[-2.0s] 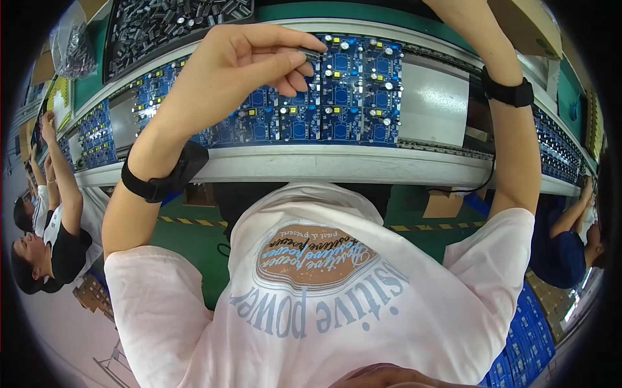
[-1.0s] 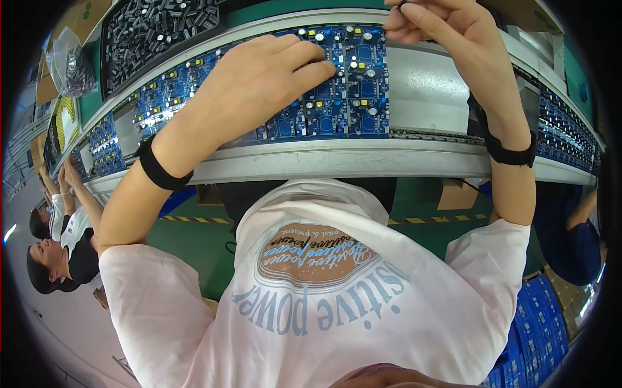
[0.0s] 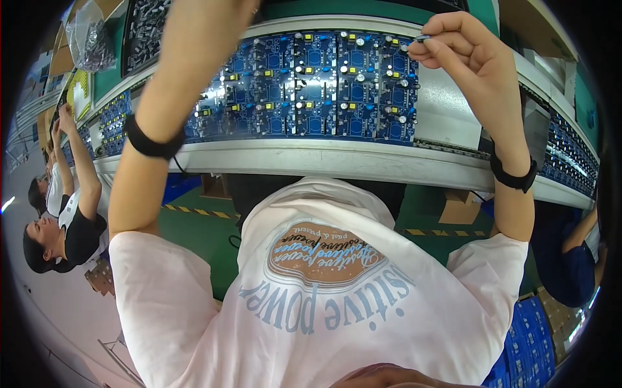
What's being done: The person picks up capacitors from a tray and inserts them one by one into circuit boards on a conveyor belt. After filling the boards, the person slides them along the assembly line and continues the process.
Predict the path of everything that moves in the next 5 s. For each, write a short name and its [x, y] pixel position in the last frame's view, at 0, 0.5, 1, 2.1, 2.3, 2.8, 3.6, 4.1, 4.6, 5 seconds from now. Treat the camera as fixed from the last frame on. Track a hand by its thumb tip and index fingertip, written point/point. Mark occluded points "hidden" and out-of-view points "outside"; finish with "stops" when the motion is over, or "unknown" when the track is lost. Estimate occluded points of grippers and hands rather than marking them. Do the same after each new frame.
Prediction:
small black capacitor: [422, 39] [379, 108] [380, 114] hidden hidden hidden hidden hidden hidden hidden
black capacitor: hidden hidden hidden [335, 89] [354, 106] [349, 115] hidden hidden hidden hidden
small black capacitor: hidden hidden hidden hidden hidden hidden [405, 6] [367, 34] [348, 43] [345, 47]
left hand: outside [235, 1]/outside outside [323, 100]/[334, 76] [336, 110]/[350, 95] [340, 120]/[350, 110] [223, 0]/outside outside [257, 14]/[265, 9] [261, 33]/[286, 20]
right hand: [433, 45]/[419, 31] [390, 108]/[387, 99] [389, 114]/[386, 107] [422, 26]/[410, 14] outside outside [421, 7]/outside [378, 30]/[372, 20] [353, 40]/[349, 30] [352, 40]/[348, 27]

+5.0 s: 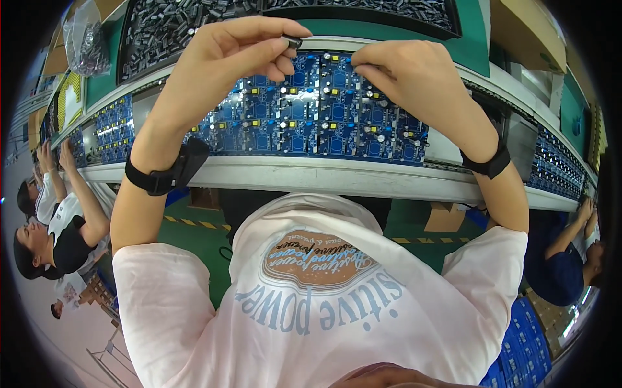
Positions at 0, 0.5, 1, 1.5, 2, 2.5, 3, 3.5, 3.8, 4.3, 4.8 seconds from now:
black capacitor: [293, 42] [337, 72] [350, 67] hidden hidden hidden hidden hidden hidden hidden hidden
small black capacitor: hidden hidden hidden [424, 53] [391, 75] [371, 98] hidden hidden hidden hidden hidden
black capacitor: hidden hidden hidden hidden hidden hidden [306, 50] [339, 74] [352, 101] hidden hidden
left hand: [282, 48]/[305, 37] [330, 71]/[339, 61] [345, 65]/[356, 57] [338, 55]/[346, 46] outside [267, 5]/outside [294, 54]/[315, 40] [325, 80]/[337, 63] [341, 103]/[353, 91] [344, 101]/[363, 92] [351, 100]/[362, 92]
right hand: [361, 61]/[358, 48] outside [492, 67]/[488, 58] [436, 55]/[422, 46] [398, 79]/[393, 69] [379, 95]/[378, 89] [379, 85]/[378, 75] outside [409, 0]/outside [435, 53]/[423, 47] [435, 66]/[421, 56]

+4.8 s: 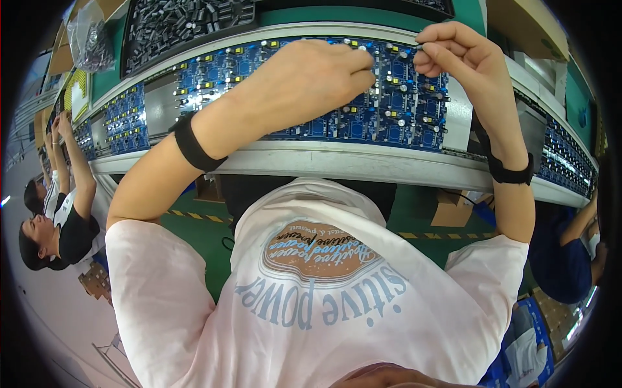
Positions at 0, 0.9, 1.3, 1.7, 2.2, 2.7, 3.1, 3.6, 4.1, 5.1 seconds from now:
small black capacitor: [420, 46] [381, 113] [381, 114] hidden hidden hidden hidden hidden hidden hidden
black capacitor: hidden hidden [283, 33] [289, 49] [280, 70] [292, 74] hidden hidden hidden hidden
small black capacitor: hidden hidden hidden hidden hidden hidden hidden [390, 25] [394, 39] [335, 45]
left hand: [348, 84]/[359, 76] outside [257, 17]/[278, 26] [271, 46]/[300, 43] [268, 71]/[285, 59] [283, 81]/[294, 65] [320, 114]/[330, 103] [318, 119]/[334, 108] [272, 18]/[278, 1] [270, 25]/[277, 24]
right hand: [432, 48]/[417, 40] [389, 112]/[389, 104] [386, 116]/[388, 108] [445, 77]/[463, 78] [405, 46]/[418, 42] outside [428, 26]/[424, 19] [399, 23]/[388, 21] [407, 37]/[389, 29] [346, 43]/[341, 39]

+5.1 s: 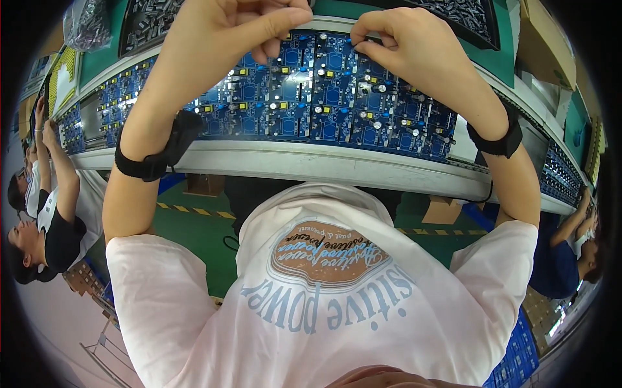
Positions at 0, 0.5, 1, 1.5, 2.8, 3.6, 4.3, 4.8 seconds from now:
black capacitor: hidden [306, 26] [305, 26] [313, 42] [345, 45] hidden hidden hidden
small black capacitor: hidden hidden hidden hidden hidden [440, 28] [369, 80] [369, 81]
left hand: [293, 16]/[299, 16] [286, 26]/[301, 27] [278, 28]/[305, 22] [298, 43]/[320, 33] [331, 47]/[340, 34] [336, 47]/[350, 36] outside [299, 44]/[307, 41]
right hand: [366, 46]/[360, 40] [368, 47]/[365, 41] [367, 46]/[364, 38] outside [465, 8]/outside [450, 30]/[434, 20] [383, 79]/[384, 75] [377, 81]/[375, 72]

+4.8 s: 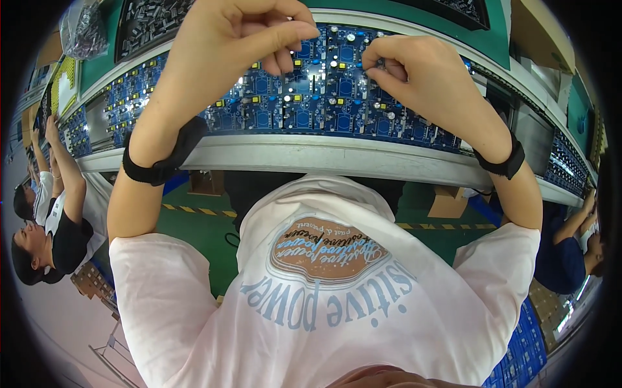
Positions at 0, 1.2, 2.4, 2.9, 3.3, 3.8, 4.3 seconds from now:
small black capacitor: hidden hidden [433, 31] [426, 61] [379, 107] [381, 107] hidden
black capacitor: hidden hidden hidden hidden hidden [331, 61] [357, 105]
left hand: [286, 34]/[296, 31] [317, 64]/[330, 44] [345, 79]/[356, 67] outside outside [320, 68]/[336, 60] [348, 107]/[361, 96]
right hand: [374, 70]/[371, 60] outside [444, 33]/[423, 24] [437, 60]/[423, 51] [391, 107]/[386, 98] [387, 105]/[385, 101] [385, 110]/[385, 103]

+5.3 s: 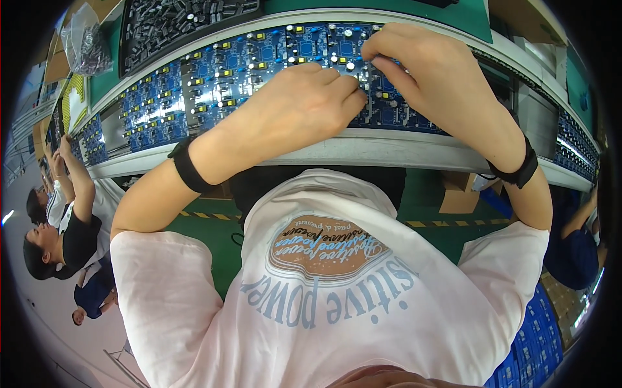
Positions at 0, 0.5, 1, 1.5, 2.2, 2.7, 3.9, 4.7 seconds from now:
blue circuit board panel: [394, 97] [450, 116] [509, 119] [534, 107] stops
black capacitor: hidden hidden hidden hidden [219, 9] [238, 7] hidden hidden
small black capacitor: hidden hidden hidden hidden outside outside [356, 19] [336, 34]
left hand: [336, 110]/[345, 101] [406, 120]/[406, 107] [166, 33]/[139, 11] outside [222, 13]/[227, 5] [222, 14]/[243, 3] [268, 49]/[276, 32] [254, 33]/[262, 16]
right hand: [384, 64]/[372, 51] [408, 57]/[393, 54] [489, 85]/[486, 79] outside outside outside [366, 20]/[349, 13] [341, 39]/[339, 26]

